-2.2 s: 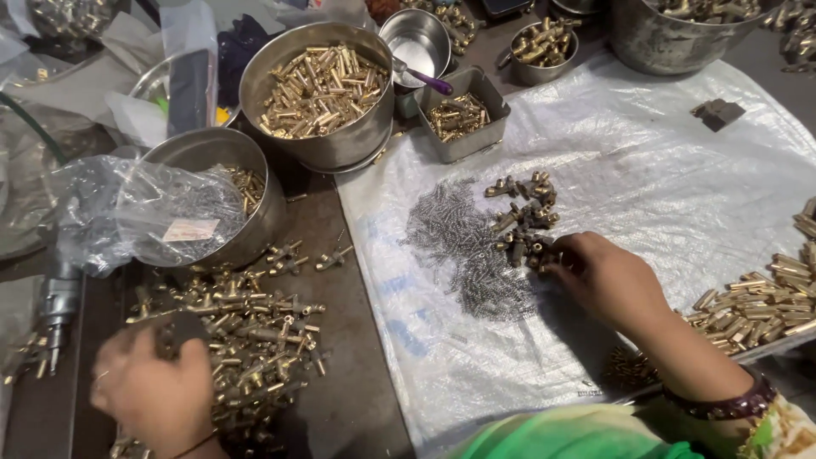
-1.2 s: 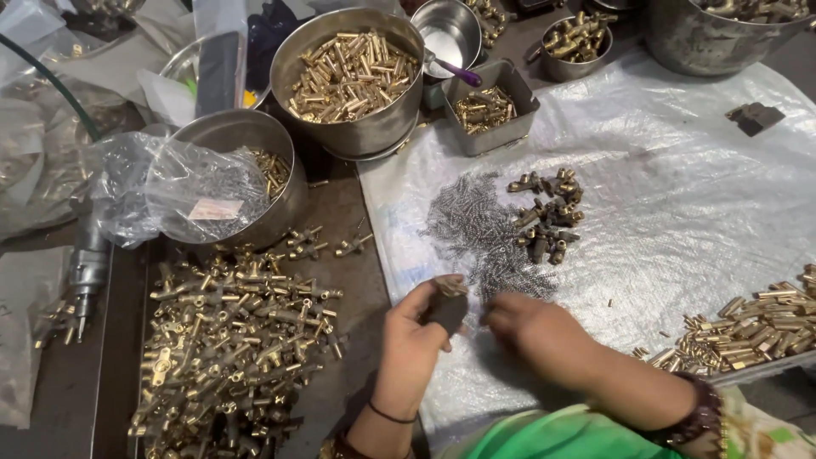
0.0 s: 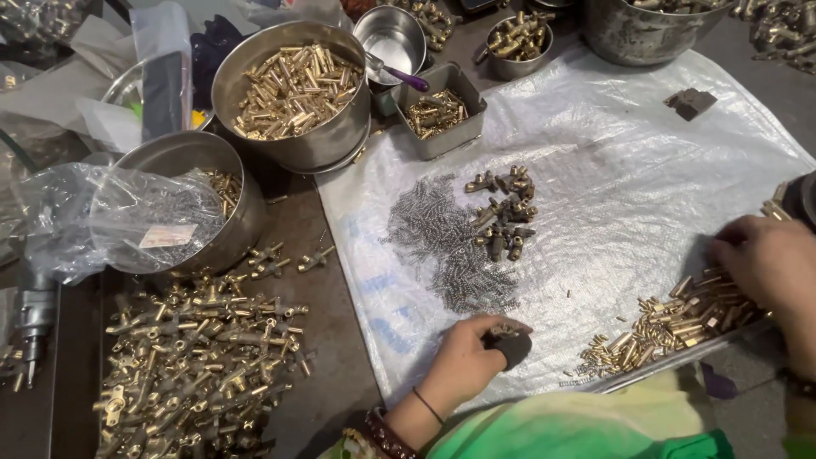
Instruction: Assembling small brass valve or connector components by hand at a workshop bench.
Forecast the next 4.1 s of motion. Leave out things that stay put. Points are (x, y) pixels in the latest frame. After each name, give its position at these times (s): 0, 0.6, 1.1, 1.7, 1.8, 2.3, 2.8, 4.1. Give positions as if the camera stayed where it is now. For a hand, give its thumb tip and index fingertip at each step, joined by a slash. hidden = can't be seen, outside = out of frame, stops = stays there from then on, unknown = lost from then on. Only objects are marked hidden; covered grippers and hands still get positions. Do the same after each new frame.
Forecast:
brass valve body: (507, 330) (507, 330) (509, 334) (507, 334) (507, 336) (489, 337) (491, 333) hidden
brass valve body: (495, 247) (495, 247) (495, 247) (495, 247) (495, 247) (495, 247) (495, 247) (518, 266)
small brass pin: hidden (525, 316) (515, 325) (510, 327) (511, 329) hidden hidden hidden
left hand: (514, 352)/(529, 334) (509, 354)/(523, 337) (517, 357)/(527, 338) (506, 361)/(524, 343) (510, 360)/(525, 343) (493, 319)/(503, 348) (483, 303)/(503, 344) (486, 319)/(508, 312)
right hand: (708, 250)/(720, 244) (540, 315)/(524, 308) (525, 317)/(521, 315) (519, 320)/(518, 317) (519, 320)/(518, 318) (592, 311)/(589, 296) (568, 306)/(567, 287) (541, 261)/(535, 246)

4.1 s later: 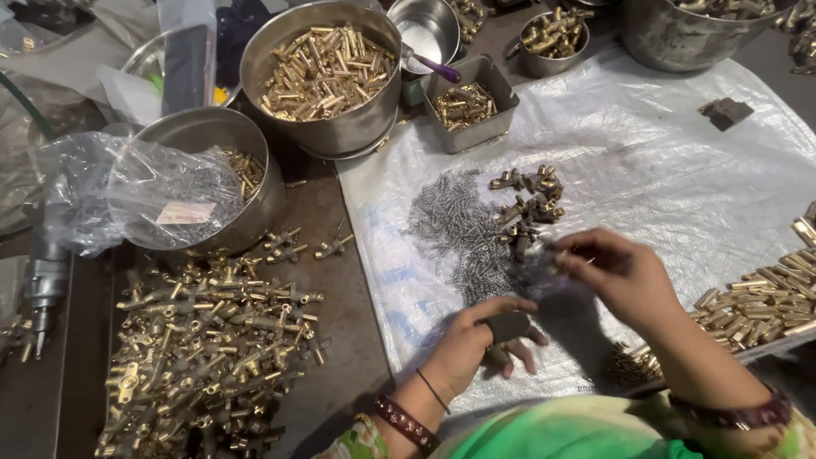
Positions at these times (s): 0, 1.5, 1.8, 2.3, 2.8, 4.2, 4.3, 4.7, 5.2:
brass valve body: (542, 265) (521, 314) (518, 322) (521, 320) (515, 318) hidden hidden (507, 327) hidden
small brass pin: hidden hidden hidden (650, 251) (544, 318) hidden hidden hidden hidden
left hand: (510, 317)/(532, 311) (521, 336)/(528, 318) (515, 344)/(525, 323) (520, 342)/(531, 322) (527, 336)/(535, 321) (522, 329)/(537, 340) (514, 328)/(530, 342) (504, 306)/(521, 336) (493, 300)/(508, 319)
right hand: (565, 262)/(560, 246) (549, 318)/(540, 309) (761, 215)/(770, 208) (658, 271)/(656, 255) (557, 326)/(545, 313) (665, 299)/(664, 282) (679, 309)/(682, 294) (619, 297)/(610, 281) (523, 340)/(514, 316)

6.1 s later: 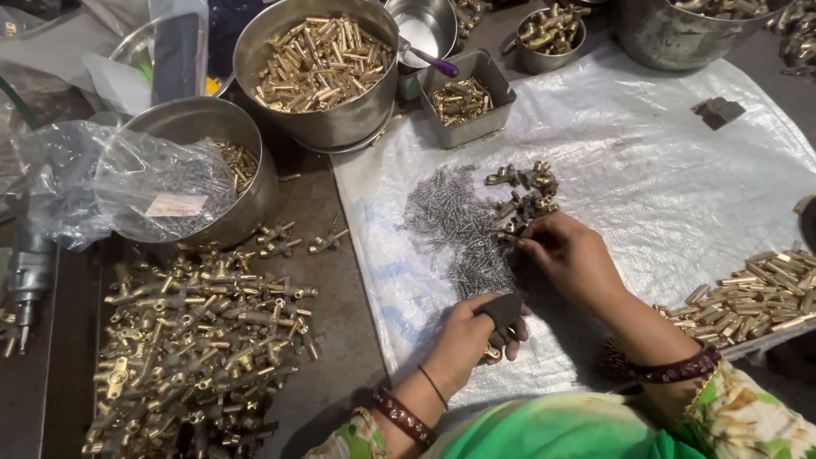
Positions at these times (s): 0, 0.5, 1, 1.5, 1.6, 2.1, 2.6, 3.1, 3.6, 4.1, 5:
brass valve body: (513, 238) (499, 290) (503, 294) (509, 298) (510, 297) (504, 295) (508, 301) (511, 315) (515, 313) (509, 314) (511, 324)
left hand: (504, 310)/(523, 312) (498, 309)/(517, 294) (510, 312)/(517, 312) (514, 313)/(523, 315) (515, 314)/(523, 316) (513, 314)/(520, 311) (513, 323)/(523, 310) (525, 333)/(530, 322) (532, 323)/(542, 311) (526, 326)/(536, 319) (519, 346)/(531, 335)
right hand: (527, 244)/(531, 234) (536, 313)/(524, 295) (550, 311)/(544, 286) (552, 297)/(537, 283) (553, 296)/(537, 281) (547, 309)/(539, 298) (557, 293)/(548, 284) (547, 310)/(538, 296) (763, 257)/(759, 253) (579, 292)/(571, 265) (530, 307)/(526, 300)

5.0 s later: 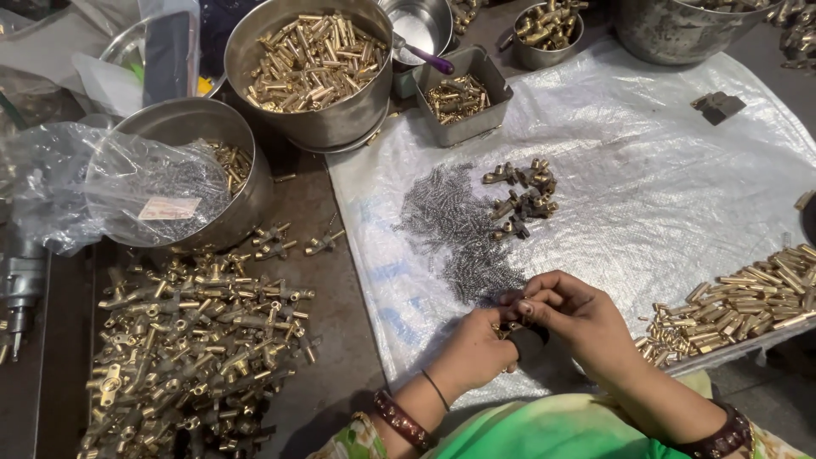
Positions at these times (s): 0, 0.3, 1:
left hand: (519, 346)/(531, 334) (513, 321)/(526, 333) (501, 306)/(513, 323)
right hand: (530, 307)/(526, 299) (524, 323)/(517, 309) (588, 299)/(587, 285)

